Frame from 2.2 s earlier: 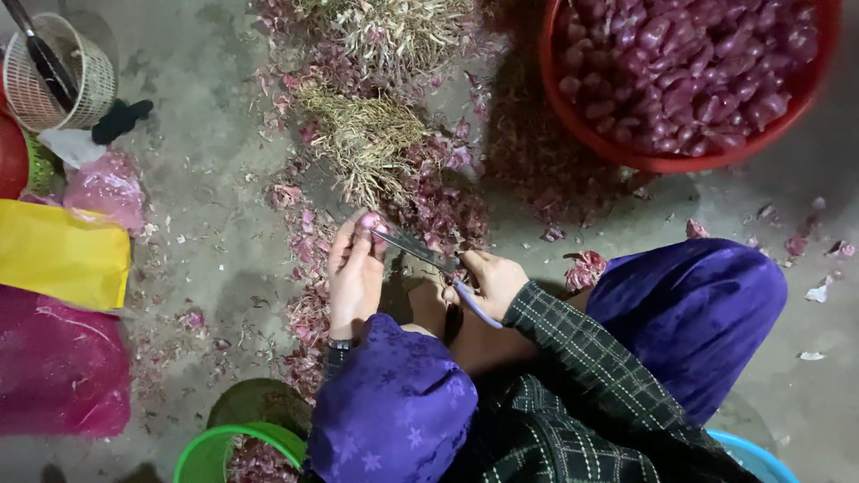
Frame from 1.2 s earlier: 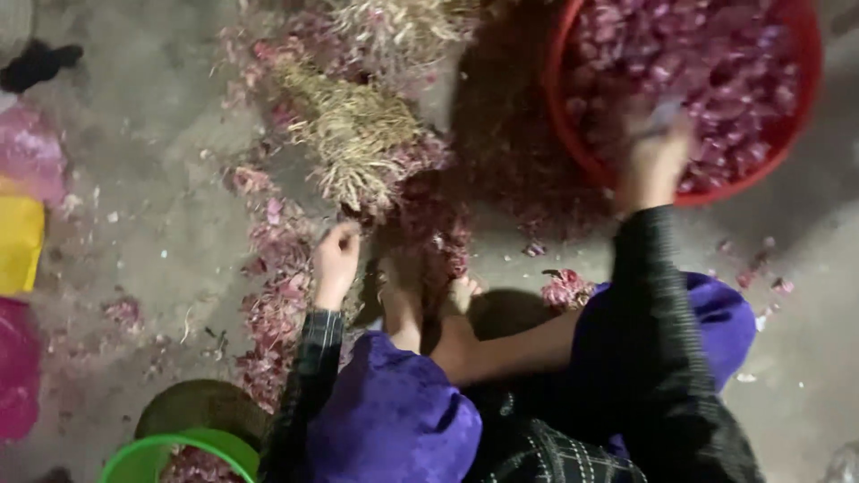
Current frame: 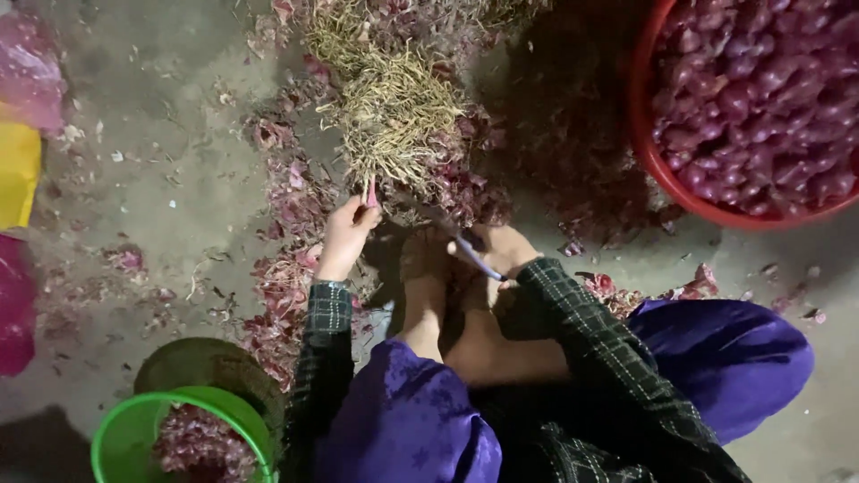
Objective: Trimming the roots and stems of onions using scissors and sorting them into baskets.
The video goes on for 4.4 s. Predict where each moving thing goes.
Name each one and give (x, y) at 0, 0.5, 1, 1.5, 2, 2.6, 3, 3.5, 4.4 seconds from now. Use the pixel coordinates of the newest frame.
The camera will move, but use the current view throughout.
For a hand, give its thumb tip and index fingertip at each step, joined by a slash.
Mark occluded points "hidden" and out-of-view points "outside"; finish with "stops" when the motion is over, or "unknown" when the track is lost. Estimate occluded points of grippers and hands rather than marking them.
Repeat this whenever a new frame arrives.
scissors with lavender handles: (454, 237) (435, 235) (433, 246) (436, 238) (449, 212) (475, 217) (455, 214) (460, 220) (442, 234)
small red onion: (370, 205) (372, 209) (370, 216) (372, 227) (423, 252) (428, 265) (418, 261) (424, 259) (427, 259)
left hand: (374, 212)/(372, 204) (383, 216)/(373, 204) (360, 224)/(357, 215) (381, 237)/(370, 205) (425, 276)/(428, 236) (418, 271)/(424, 244) (432, 273)/(423, 242) (425, 274)/(418, 246) (420, 271)/(415, 223)
right hand: (462, 253)/(475, 245) (448, 252)/(462, 239) (442, 275)/(457, 233) (436, 282)/(453, 253) (439, 260)/(449, 254) (444, 262)/(445, 270) (437, 263)/(439, 257) (435, 269)/(442, 251) (436, 279)/(448, 250)

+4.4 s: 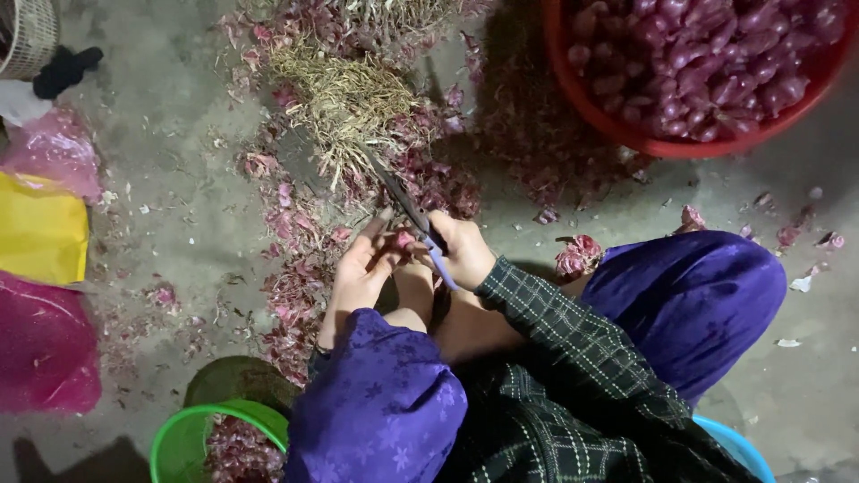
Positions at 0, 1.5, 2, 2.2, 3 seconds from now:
scissors with lavender handles: (415, 217) (436, 197) (428, 195) (423, 201) (450, 191)
left hand: (395, 250)/(388, 209) (405, 259)/(399, 237) (404, 259)/(399, 233) (405, 262)/(397, 234) (402, 255)/(401, 221)
right hand: (414, 258)/(422, 231) (415, 247)/(419, 251) (419, 248)/(420, 237) (415, 249)/(416, 240) (433, 230)/(439, 229)

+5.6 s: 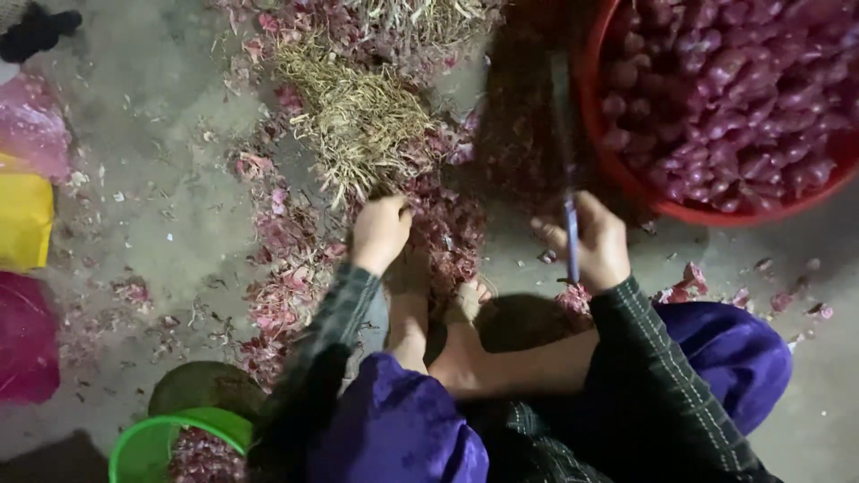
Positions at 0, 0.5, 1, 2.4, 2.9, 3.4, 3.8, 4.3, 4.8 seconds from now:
scissors with lavender handles: (568, 181) (465, 245) (425, 273) (413, 267) (417, 217) (429, 217) (410, 237) (429, 222) (431, 222)
small red onion: hidden (391, 240) (360, 258) (351, 244) (393, 260) (406, 268) (398, 272) (402, 276) (394, 271)
left hand: (420, 213)/(417, 210) (403, 244)/(394, 229) (364, 257)/(362, 250) (340, 242)/(339, 240) (393, 265)/(387, 239) (393, 277)/(395, 258) (405, 286)/(394, 264) (400, 284)/(402, 258) (398, 281)/(400, 253)
right hand: (531, 229)/(551, 214) (470, 274)/(481, 254) (437, 293)/(449, 281) (419, 294)/(432, 267) (399, 264)/(411, 257) (413, 267)/(417, 261) (410, 280)/(415, 270) (414, 270)/(425, 268) (420, 262)/(429, 263)

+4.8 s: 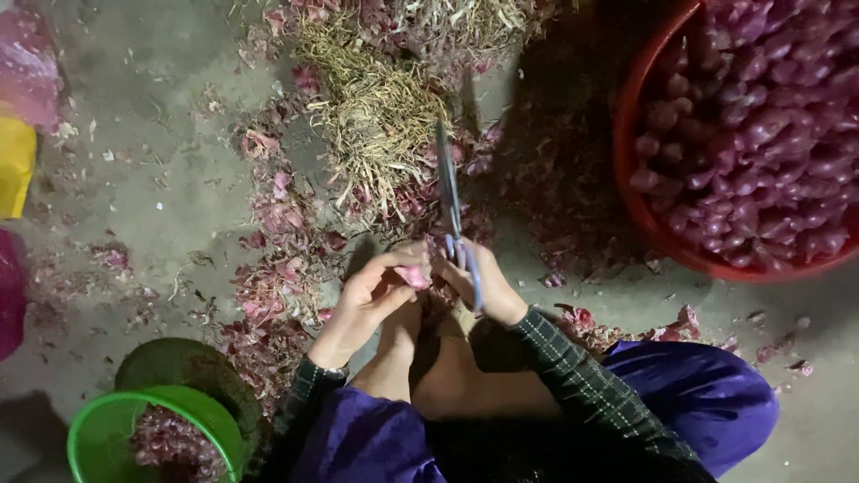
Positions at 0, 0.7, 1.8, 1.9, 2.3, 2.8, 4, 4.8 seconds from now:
scissors with lavender handles: (454, 225) (457, 216) (682, 219) (796, 179) (519, 230) (433, 264) (439, 264) (624, 209)
small red onion: (413, 275) (427, 255) hidden hidden hidden hidden hidden hidden
small red onion: hidden hidden hidden hidden (414, 220) (378, 239) (376, 233) (597, 194)
left hand: (416, 286)/(422, 256) (425, 263)/(430, 260) (423, 209)/(430, 209) (423, 204)/(418, 199) (418, 225)/(417, 219) (391, 245)/(385, 243) (378, 241)/(371, 224) (423, 211)/(428, 203)
right hand: (437, 265)/(445, 267) (435, 257)/(445, 253) (668, 207)/(662, 194) (765, 189)/(772, 170) (522, 256)/(527, 244) (447, 291)/(463, 274) (448, 295)/(459, 268) (602, 204)/(609, 191)

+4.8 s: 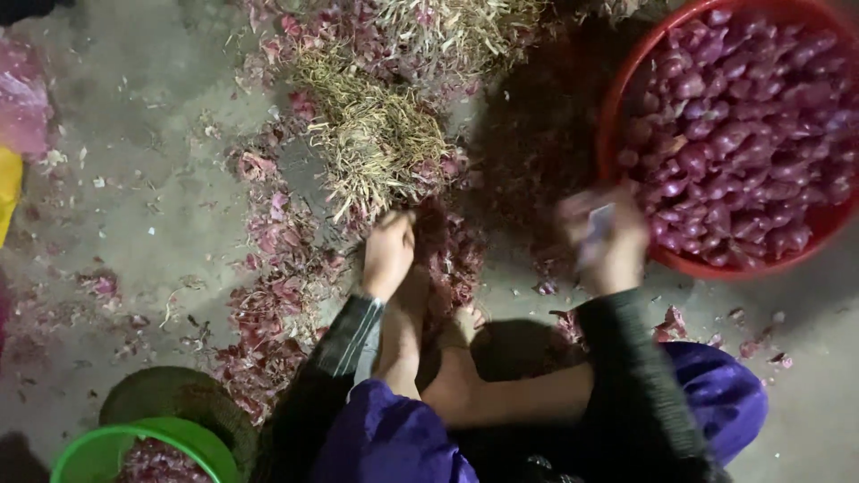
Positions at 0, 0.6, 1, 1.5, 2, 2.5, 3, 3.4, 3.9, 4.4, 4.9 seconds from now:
scissors with lavender handles: (597, 221) (500, 262) (440, 270) (430, 260) (429, 268) (435, 263) (439, 257) (461, 308) outside outside (487, 425)
small red onion: hidden hidden (357, 227) (357, 231) (362, 238) (366, 237) (362, 235) (331, 375) outside outside outside
left hand: (407, 228)/(412, 221) (384, 206)/(376, 196) (371, 223)/(357, 216) (376, 231)/(361, 224) (378, 242)/(368, 233) (380, 240)/(367, 230) (375, 242)/(365, 228) (326, 401)/(302, 384) outside outside outside
right hand: (576, 217)/(582, 205) (497, 283)/(504, 261) (445, 289)/(464, 278) (438, 279)/(451, 270) (432, 293)/(451, 283) (433, 285)/(449, 273) (435, 275)/(443, 263) (411, 366)/(441, 361) outside outside (426, 480)/(434, 458)

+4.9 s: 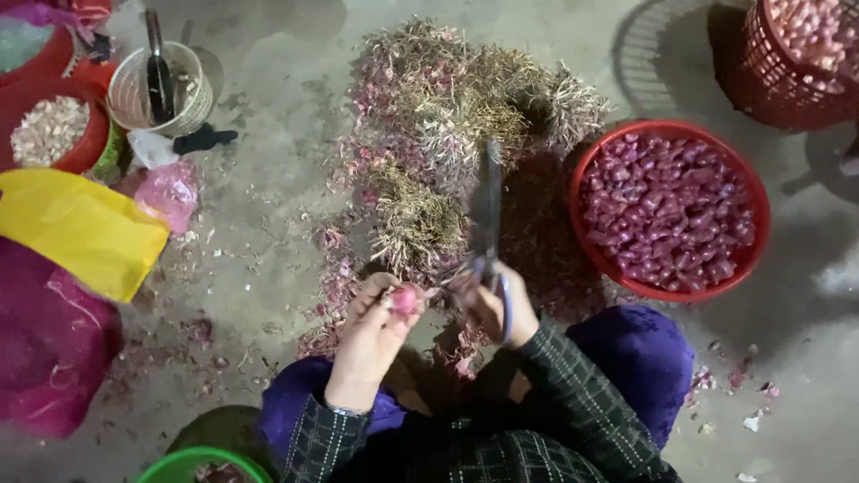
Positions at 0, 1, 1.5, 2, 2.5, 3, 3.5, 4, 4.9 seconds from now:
scissors with lavender handles: (490, 248) (460, 253) (457, 248) (463, 253) (460, 260) (468, 244) (457, 252) (443, 279) (436, 312)
small red onion: (401, 301) (426, 296) (430, 277) (436, 281) (436, 285) (444, 287) (438, 296) (386, 270) (388, 262)
left hand: (405, 302)/(401, 286) (413, 293)/(422, 275) (427, 293)/(424, 276) (427, 304)/(423, 259) (430, 308)/(428, 273) (413, 291)/(427, 280) (426, 314)/(430, 299) (398, 285)/(394, 264) (400, 282)/(387, 276)
right hand: (462, 289)/(465, 288) (450, 297)/(450, 292) (430, 287)/(436, 287) (432, 298)/(433, 300) (441, 310)/(443, 289) (442, 276)/(448, 284) (438, 277)/(442, 295) (437, 319)/(448, 300) (437, 347)/(457, 315)

